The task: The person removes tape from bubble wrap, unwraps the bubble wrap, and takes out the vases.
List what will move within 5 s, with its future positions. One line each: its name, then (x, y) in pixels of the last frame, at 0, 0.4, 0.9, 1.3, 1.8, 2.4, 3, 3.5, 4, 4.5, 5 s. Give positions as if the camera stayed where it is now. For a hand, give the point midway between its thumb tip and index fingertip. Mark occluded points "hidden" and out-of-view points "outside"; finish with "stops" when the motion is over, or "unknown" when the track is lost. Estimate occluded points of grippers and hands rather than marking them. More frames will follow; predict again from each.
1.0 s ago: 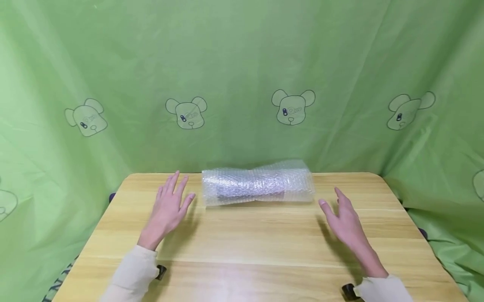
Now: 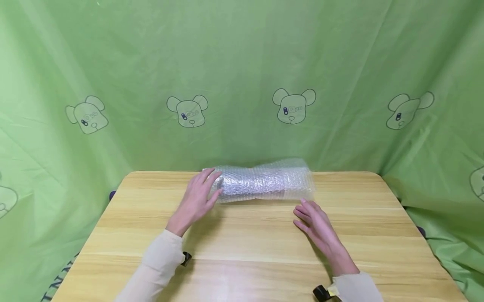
ribbed pink and gray glass vase: (251, 184) (251, 184) (251, 184) (250, 183) (249, 183) (250, 183) (251, 186) (252, 191) (252, 193) (252, 195) (252, 199)
bubble wrap sheet: (259, 182) (259, 182) (259, 182) (258, 181) (257, 181) (257, 181) (258, 183) (259, 187) (259, 190) (259, 193) (258, 196)
left hand: (234, 180) (243, 181) (250, 181) (252, 182) (248, 179) (245, 180) (245, 182) (247, 189) (247, 193) (246, 195) (246, 200)
right hand: (316, 199) (307, 197) (303, 195) (297, 193) (294, 188) (293, 185) (293, 184) (296, 188) (294, 188) (295, 186) (292, 184)

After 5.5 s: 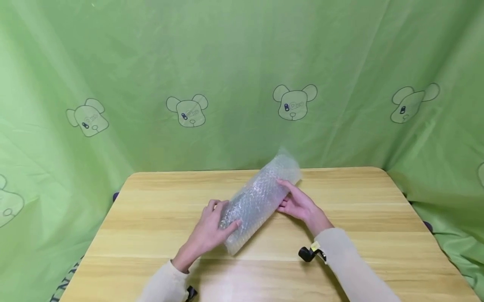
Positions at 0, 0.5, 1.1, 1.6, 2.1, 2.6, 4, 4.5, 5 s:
ribbed pink and gray glass vase: (253, 206) (252, 209) (253, 214) (252, 216) (254, 216) (254, 215) (255, 214) stops
bubble wrap sheet: (257, 202) (254, 206) (254, 211) (253, 213) (255, 214) (254, 214) (255, 213) (259, 213) (259, 213)
left hand: (246, 209) (245, 217) (250, 226) (254, 230) (256, 229) (252, 219) (255, 201) (259, 199) (259, 200)
right hand: (288, 182) (281, 180) (278, 181) (271, 181) (272, 182) (274, 184) (285, 192) (286, 195) (285, 185)

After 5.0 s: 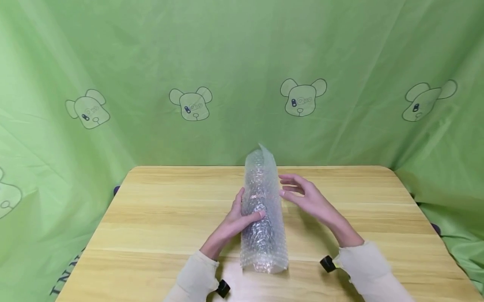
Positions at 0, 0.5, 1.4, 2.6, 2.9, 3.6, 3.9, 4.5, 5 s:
bubble wrap sheet: (263, 211) (263, 211) (264, 212) (264, 212) (264, 211) (263, 211) (264, 211) (266, 212) (274, 213)
small strip of clear tape: (256, 197) (256, 197) (255, 198) (256, 198) (257, 197) (266, 198) (270, 197) (284, 197) (307, 200)
right hand: (291, 184) (270, 192) (264, 199) (268, 199) (269, 198) (279, 197) (283, 197) (296, 196) (318, 200)

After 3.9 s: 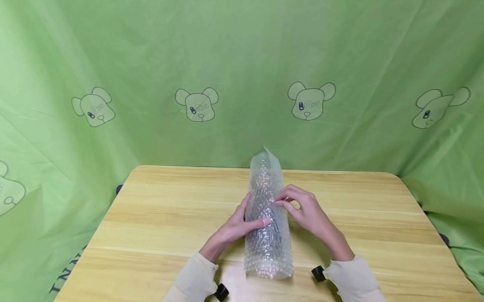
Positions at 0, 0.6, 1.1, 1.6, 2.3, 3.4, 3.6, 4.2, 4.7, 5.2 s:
bubble wrap sheet: (268, 215) (270, 216) (278, 217) (283, 218) (285, 219) stops
small strip of clear tape: (275, 201) (289, 202) (312, 205) (328, 213) (328, 222) hidden hidden hidden hidden hidden
right hand: (288, 201) (301, 201) (324, 205) (341, 213) (341, 218) (315, 211) (313, 214) (311, 225) (310, 228) unknown

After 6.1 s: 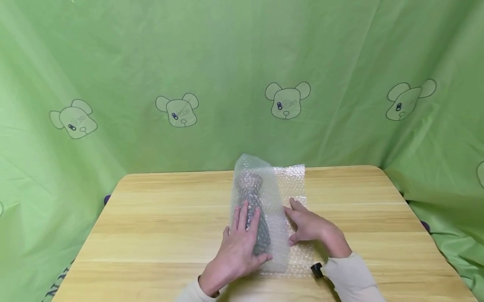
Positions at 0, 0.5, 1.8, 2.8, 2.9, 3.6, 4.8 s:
bubble wrap sheet: (270, 216) (269, 216) (247, 218) (235, 219) stops
left hand: (276, 231) (273, 224) (205, 219) (150, 206) (159, 202) (230, 210) (226, 222)

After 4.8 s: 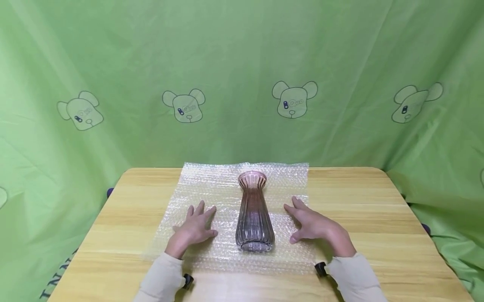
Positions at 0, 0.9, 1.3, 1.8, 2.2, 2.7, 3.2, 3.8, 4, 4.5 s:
left hand: (229, 219) (229, 221) (228, 221) (226, 221) (226, 219) (243, 205) (259, 195) (264, 196) stops
right hand: (298, 221) (295, 212) (292, 211) (291, 216) (291, 215) unknown

